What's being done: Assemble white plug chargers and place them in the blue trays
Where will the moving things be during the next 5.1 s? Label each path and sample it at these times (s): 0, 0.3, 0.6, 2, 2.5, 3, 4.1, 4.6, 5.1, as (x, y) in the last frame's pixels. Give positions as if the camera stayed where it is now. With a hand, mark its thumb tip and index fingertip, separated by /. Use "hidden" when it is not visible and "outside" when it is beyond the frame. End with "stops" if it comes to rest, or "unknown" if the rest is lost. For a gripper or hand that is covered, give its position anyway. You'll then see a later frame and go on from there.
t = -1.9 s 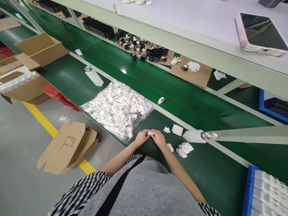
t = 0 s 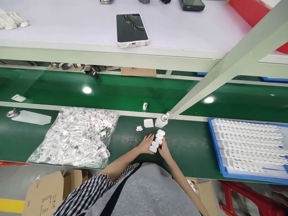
white charger body: (145, 106) (145, 106) (145, 106) (141, 146) (141, 144) (142, 146) (132, 142) (124, 156) (125, 151)
white two-pin plug cap: (139, 128) (139, 128) hidden (135, 146) (135, 146) hidden (124, 138) (115, 152) (125, 147)
left hand: (153, 154)/(155, 134) (153, 153)/(155, 136) (153, 110)/(149, 104) (131, 150)/(131, 144) (130, 150)/(131, 145) (133, 148)/(134, 149) (119, 155)/(116, 141) (93, 170)/(101, 163) (116, 163)/(110, 149)
right hand: (160, 147)/(162, 136) (168, 147)/(164, 138) (177, 147)/(173, 144) (134, 149)/(131, 148) (135, 149)/(132, 145) (135, 147)/(131, 146) (122, 149)/(122, 142) (114, 166)/(112, 159) (118, 153)/(117, 151)

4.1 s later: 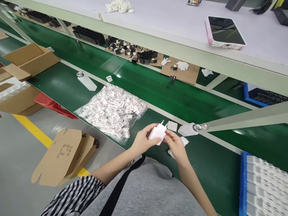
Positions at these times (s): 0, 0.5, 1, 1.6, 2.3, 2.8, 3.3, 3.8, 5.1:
white charger body: (157, 134) (154, 142) (159, 139) (156, 134) (144, 137) (145, 138) (145, 138) (146, 138) (204, 105)
white two-pin plug cap: (162, 127) (160, 133) (168, 134) (161, 132) (160, 129) (161, 130) (161, 130) (161, 130) hidden
left hand: (159, 139)/(157, 125) (152, 138)/(157, 135) (163, 143)/(160, 129) (159, 137)/(157, 131) (129, 117)/(131, 115) (146, 132)/(147, 131) (143, 139)/(144, 135) (142, 140)/(143, 137) (159, 157)/(162, 157)
right hand: (164, 135)/(161, 129) (160, 144)/(157, 138) (166, 136)/(164, 133) (161, 132)/(159, 130) (160, 127)/(162, 123) (146, 136)/(144, 134) (145, 137)/(143, 136) (147, 139)/(144, 135) (202, 104)/(202, 100)

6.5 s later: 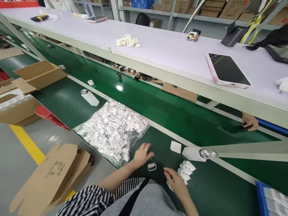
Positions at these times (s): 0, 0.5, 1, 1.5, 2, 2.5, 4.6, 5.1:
white two-pin plug cap: hidden (138, 123) (153, 159) (154, 177) (153, 170) (151, 169) hidden hidden
left hand: (150, 152)/(150, 144) (139, 127)/(138, 121) (154, 155)/(154, 156) (158, 165)/(159, 172) (148, 165)/(146, 161) (149, 173)/(150, 165) outside outside
right hand: (166, 171)/(162, 168) (165, 174)/(162, 172) (156, 160)/(154, 156) (155, 179)/(150, 167) (155, 171)/(152, 170) (153, 172)/(149, 167) outside outside

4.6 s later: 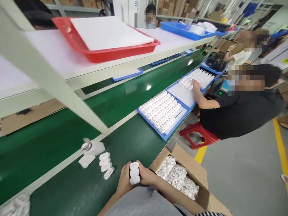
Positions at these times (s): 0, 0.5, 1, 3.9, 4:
bunch of three white chargers: (135, 173) (186, 114) (180, 114) hidden hidden
left hand: (135, 177)/(132, 160) (182, 119)/(187, 108) (179, 115)/(180, 111) (113, 180)/(99, 168) (111, 180)/(97, 166)
right hand: (138, 181)/(135, 160) (182, 119)/(186, 109) (177, 118)/(178, 111) (113, 172)/(109, 161) (113, 177)/(105, 161)

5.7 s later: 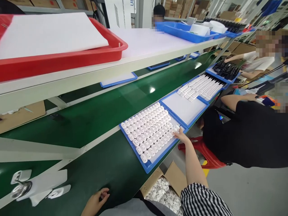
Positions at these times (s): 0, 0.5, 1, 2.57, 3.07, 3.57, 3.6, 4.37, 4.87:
white plug charger: (59, 192) (59, 192) (59, 192) (171, 116) hidden hidden hidden hidden hidden
white charger body: (22, 176) (22, 176) (22, 176) hidden hidden outside stops
left hand: (108, 193)/(109, 191) (91, 204)/(93, 205) outside unknown

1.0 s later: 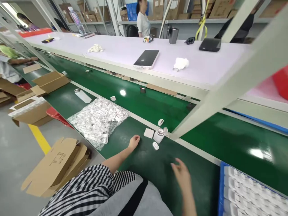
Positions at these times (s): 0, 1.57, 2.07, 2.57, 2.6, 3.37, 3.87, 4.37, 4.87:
white plug charger: (156, 146) outside hidden hidden hidden hidden hidden hidden hidden
white charger body: (161, 122) hidden hidden (137, 151) stops
white charger body: (113, 98) (113, 98) (113, 98) (113, 98) (113, 98) (113, 98) (130, 115) (135, 141) (141, 142)
handful of white plug caps: hidden hidden hidden hidden hidden (110, 113) (110, 114) (108, 123) (107, 140)

